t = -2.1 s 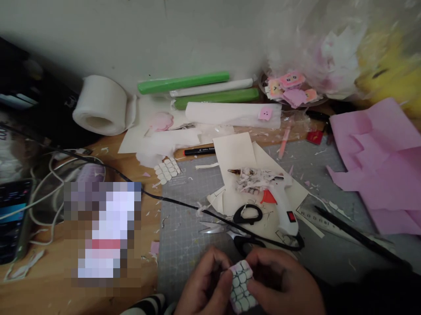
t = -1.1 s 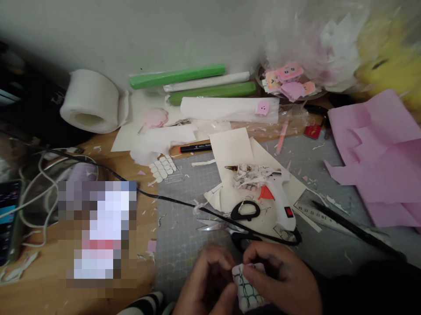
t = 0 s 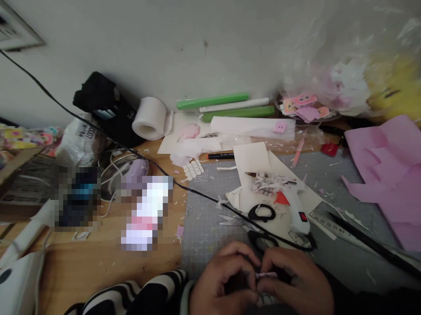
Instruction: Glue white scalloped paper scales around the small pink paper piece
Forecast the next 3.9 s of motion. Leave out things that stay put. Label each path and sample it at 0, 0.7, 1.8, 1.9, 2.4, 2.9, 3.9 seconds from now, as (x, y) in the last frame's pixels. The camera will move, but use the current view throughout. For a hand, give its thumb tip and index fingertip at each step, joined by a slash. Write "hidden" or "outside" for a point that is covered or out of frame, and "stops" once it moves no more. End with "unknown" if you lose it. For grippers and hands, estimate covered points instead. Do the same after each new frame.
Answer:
pink paper piece covered with white scales: (266, 282) (269, 303) (260, 273) (259, 273) (260, 277) (260, 277) (259, 284)
white desk lamp with rectangular base: (20, 284) (20, 284) (11, 289) (19, 280) outside outside (16, 306)
left hand: (265, 298)/(258, 298) (260, 308)/(251, 302) (43, 305)/outside (28, 301)/outside outside outside (2, 270)/outside
right hand: (251, 273)/(262, 285) (250, 284)/(262, 281) (259, 267)/(251, 258) (260, 266)/(251, 258) (260, 270)/(254, 267) (260, 269)/(254, 266) outside

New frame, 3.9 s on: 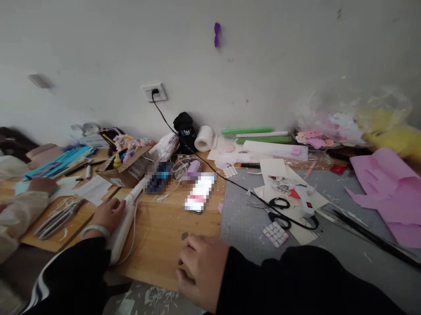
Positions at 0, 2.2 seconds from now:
white desk lamp with rectangular base: (122, 229) (117, 210)
dark smartphone with blue lit screen: (159, 178) (152, 214)
left hand: (128, 202)/(124, 206) (137, 221)/(124, 217)
right hand: (176, 276)/(181, 266) (150, 198)/(147, 200)

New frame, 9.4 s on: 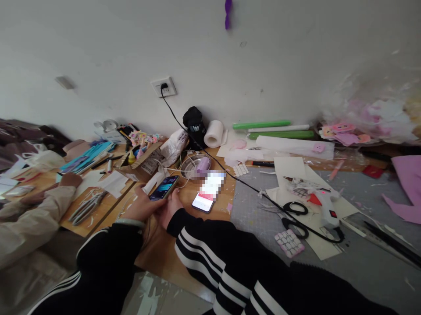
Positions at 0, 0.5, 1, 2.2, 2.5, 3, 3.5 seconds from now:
dark smartphone with blue lit screen: (163, 189) (166, 184) (166, 187) (194, 177) stops
left hand: (167, 198)/(146, 184) (165, 189)/(160, 185) (191, 197)/(179, 186) (295, 235)/(286, 237) (284, 223)/(282, 234) (279, 223)/(279, 231) (285, 226)/(287, 235)

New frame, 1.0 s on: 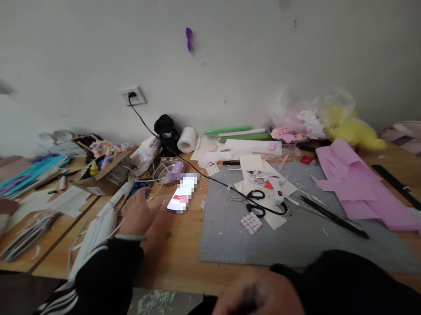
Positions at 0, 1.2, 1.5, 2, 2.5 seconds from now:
dark smartphone with blue lit screen: (137, 191) (167, 178) stops
left hand: (165, 197)/(151, 189) (253, 212)/(248, 215) (246, 205)/(245, 214) (242, 205)/(243, 212) (247, 206)/(248, 213)
right hand: (222, 314)/outside (259, 211)/(257, 216) (258, 214)/(261, 220) (260, 219)/(258, 220) (259, 209)/(261, 216)

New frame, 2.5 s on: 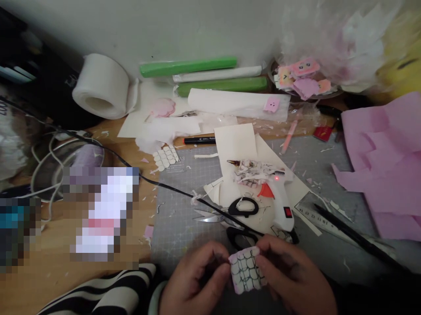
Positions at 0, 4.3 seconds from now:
white hot glue gun: (274, 180) (316, 165)
right hand: (252, 257)/(254, 268) (308, 195)/(304, 191)

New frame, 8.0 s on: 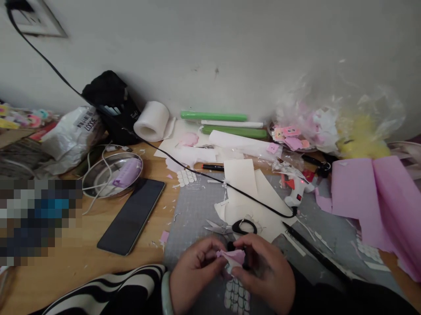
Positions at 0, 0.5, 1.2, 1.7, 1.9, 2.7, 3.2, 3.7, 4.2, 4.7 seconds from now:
pink paper piece covered with white scales: (232, 260) (231, 271) (229, 266) (230, 272) (230, 271) (230, 270) (233, 259) (235, 252) (233, 253) (228, 261)
left hand: (235, 259)/(226, 258) (235, 259)/(228, 267) (234, 259)/(226, 267) (236, 266)/(228, 269) (236, 266)/(229, 269) (236, 262)/(228, 267) (233, 261)/(231, 265) (232, 258)/(236, 260) (237, 266)/(242, 260) (238, 282)/(242, 268)
right hand: (235, 268)/(236, 247) (234, 261)/(235, 267) (236, 250)/(232, 257) (240, 251)/(233, 258) (239, 262)/(230, 255) (234, 264)/(233, 265) (239, 245)/(232, 251) (241, 241)/(233, 241) (240, 240)/(234, 247) (230, 253)/(231, 254)

